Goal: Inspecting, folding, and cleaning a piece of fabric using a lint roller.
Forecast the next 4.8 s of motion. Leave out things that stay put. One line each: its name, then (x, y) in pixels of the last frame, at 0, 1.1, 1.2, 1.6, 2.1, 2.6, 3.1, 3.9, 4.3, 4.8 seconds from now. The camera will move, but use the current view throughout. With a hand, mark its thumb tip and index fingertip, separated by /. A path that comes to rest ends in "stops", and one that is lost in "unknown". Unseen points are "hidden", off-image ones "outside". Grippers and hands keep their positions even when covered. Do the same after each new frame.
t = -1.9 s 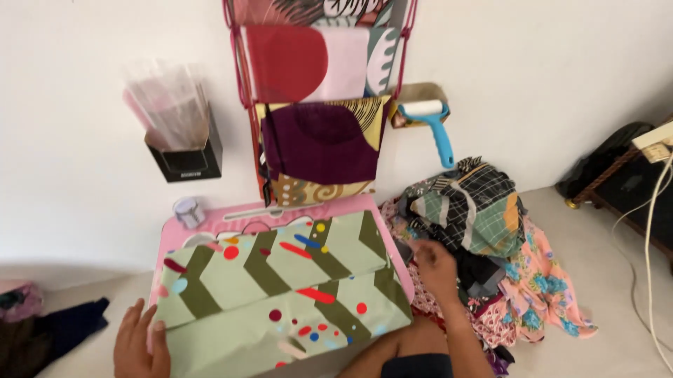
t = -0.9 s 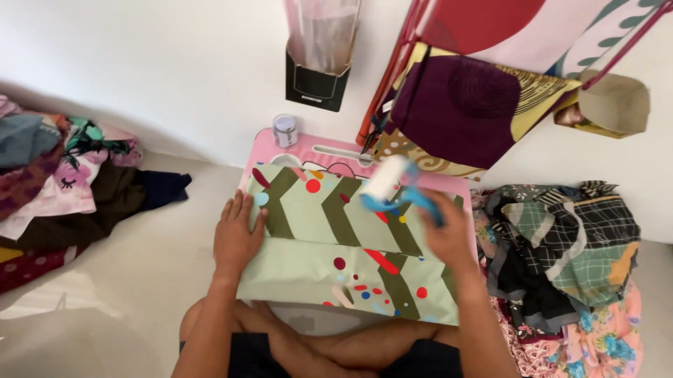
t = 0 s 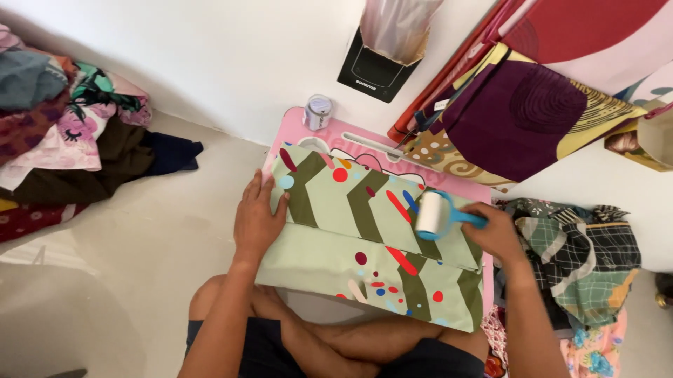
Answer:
blue lint roller: (446, 215) (465, 221) (445, 208) (321, 162) (481, 221) (338, 197) (426, 225) (326, 182) (456, 213) (405, 212)
left hand: (287, 195)/(272, 179) (272, 183)/(256, 171) (273, 176)/(256, 171) (271, 179)/(262, 178) (271, 180)/(263, 180) (267, 184)/(260, 179) (266, 186)/(261, 177) (269, 185)/(257, 181) (266, 185)/(257, 179) (263, 182)/(257, 175)
right hand: (465, 226)/(461, 211) (485, 231)/(481, 217) (464, 220)/(460, 206) (342, 170)/(337, 155) (499, 231)/(496, 217) (363, 206)/(358, 191) (447, 236)/(442, 222) (351, 188)/(344, 174) (476, 226)/(472, 211) (427, 223)/(422, 207)

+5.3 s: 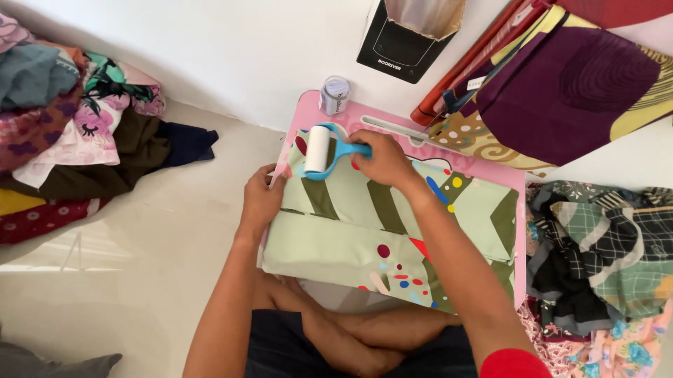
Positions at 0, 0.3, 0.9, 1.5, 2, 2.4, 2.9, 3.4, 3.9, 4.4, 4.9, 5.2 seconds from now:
blue lint roller: (332, 150) (425, 172) (423, 209) (479, 233) (544, 249) outside outside stops
green chevron patterned fabric: (389, 228) (389, 228) (389, 228) (389, 228) (389, 228) (389, 228) (389, 228) (392, 231) (398, 239) (401, 244) (406, 251) (408, 222)
left hand: (284, 176)/(278, 169) (286, 176)/(281, 168) (294, 185)/(278, 176) (296, 180)/(277, 171) (287, 164)/(273, 165) (281, 160)/(271, 157) (295, 177)/(280, 171) (286, 245)/(263, 225) (271, 281)/(252, 258) (259, 307)/(270, 280) (259, 291)/(268, 276) (275, 190)/(273, 186)
right hand: (355, 160)/(349, 143) (449, 183)/(444, 166) (444, 222)/(443, 205) (500, 249)/(496, 232) (559, 275)/(567, 258) outside outside (512, 303)/(544, 300) (510, 326)/(536, 306) (504, 354)/(516, 328) (533, 344)/(533, 332) (550, 261)/(554, 253)

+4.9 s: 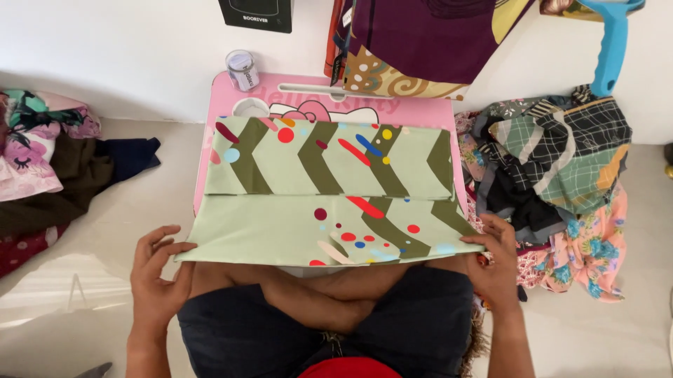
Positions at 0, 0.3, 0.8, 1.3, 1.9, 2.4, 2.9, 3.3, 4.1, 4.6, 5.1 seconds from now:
green chevron patterned fabric: (331, 195) (331, 169) (331, 169) (328, 199) (327, 203) (333, 198) (328, 196) (328, 198) (326, 200) (327, 186) (329, 191)
left hand: (189, 265)/(193, 248) (183, 167)/(181, 164) (211, 140)/(209, 139) (179, 265)/(186, 253) (206, 222)/(195, 207) (215, 191)/(208, 195) (201, 175)/(196, 171) (200, 180)/(196, 177) (209, 198)/(199, 189) (185, 128)/(184, 118) (205, 191)/(203, 182)
right hand: (467, 251)/(464, 240) (471, 172)/(473, 164) (448, 147)/(450, 154) (476, 269)/(468, 253) (439, 243)/(434, 232) (279, 256)/(263, 238) (254, 241)/(251, 201) (361, 227)/(378, 198) (445, 189)/(469, 183) (462, 135)/(465, 123) (443, 188)/(449, 179)

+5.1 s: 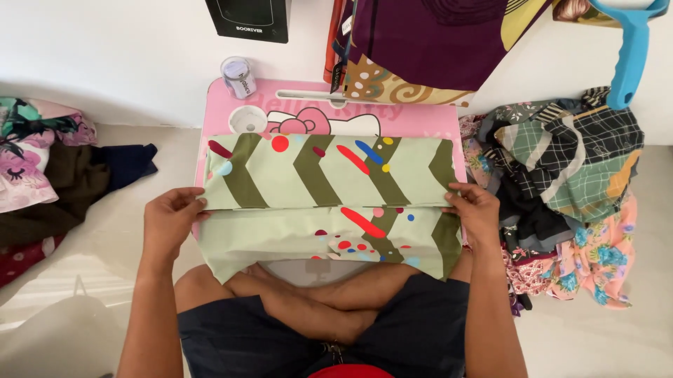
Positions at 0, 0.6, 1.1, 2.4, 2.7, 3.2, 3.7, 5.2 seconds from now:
left hand: (202, 202)/(200, 193) (203, 214)/(198, 201) (214, 146)/(198, 142) (290, 179)/(273, 151) (260, 189)/(230, 158) (210, 228)/(188, 220) (202, 211)/(197, 213) (213, 287)/(200, 269)
right hand: (446, 194)/(453, 185) (445, 199)/(452, 189) (422, 161)/(431, 141) (415, 174)/(433, 150) (441, 189)/(472, 163) (454, 240)/(495, 226) (443, 214)/(442, 207) (457, 266)/(458, 254)

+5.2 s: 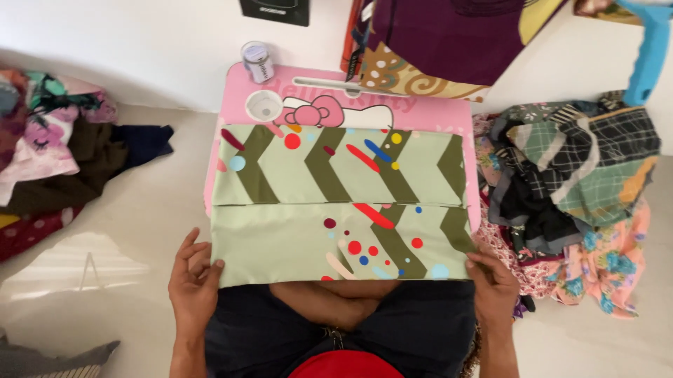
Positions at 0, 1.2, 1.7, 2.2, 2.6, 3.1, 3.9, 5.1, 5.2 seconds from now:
green chevron patterned fabric: (340, 205) (340, 169) stops
left hand: (221, 268)/(209, 249) (225, 170)/(220, 144) (233, 142)/(224, 134) (227, 125)/(217, 111) (225, 124)/(222, 110) (290, 157)/(277, 126) (225, 133)/(203, 115) (240, 128)/(228, 95) (277, 141)/(269, 108)
right hand: (467, 266)/(468, 254) (446, 166)/(453, 150) (453, 153)/(462, 131) (455, 143)/(463, 125) (460, 141)/(464, 126) (393, 167)/(409, 139) (411, 163)/(434, 137) (399, 166)/(421, 136) (373, 166)/(389, 132)

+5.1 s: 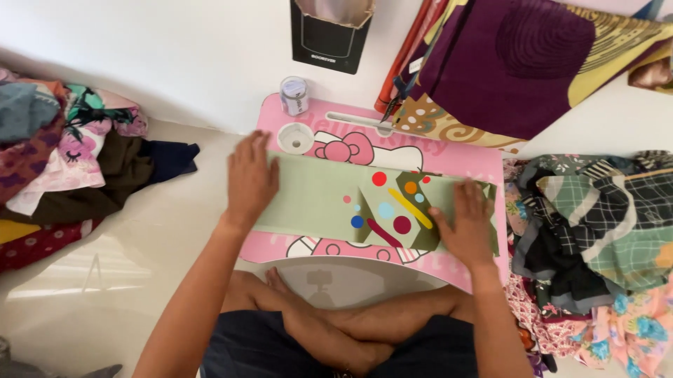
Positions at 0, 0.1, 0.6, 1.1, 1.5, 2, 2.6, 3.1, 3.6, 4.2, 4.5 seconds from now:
green chevron patterned fabric: (368, 204) (368, 204) (368, 204) (371, 208) (372, 205) (386, 168) (380, 195) stops
left hand: (278, 163)/(271, 133) (312, 178)/(308, 147) (294, 179)/(284, 151) (264, 164)/(267, 157) (257, 159)/(261, 151) (243, 176)/(255, 164) (261, 219)/(264, 213) (260, 211)/(255, 203) (250, 204)/(243, 191) (310, 227)/(293, 193) (297, 228)/(286, 190)
right hand: (429, 211)/(452, 183) (403, 209)/(422, 177) (453, 201)/(464, 177) (480, 196)/(478, 186) (486, 192)/(486, 186) (520, 211)/(525, 207) (501, 244)/(496, 236) (474, 230)/(476, 210) (469, 230)/(476, 205) (463, 223)/(478, 196) (474, 225)/(486, 201)

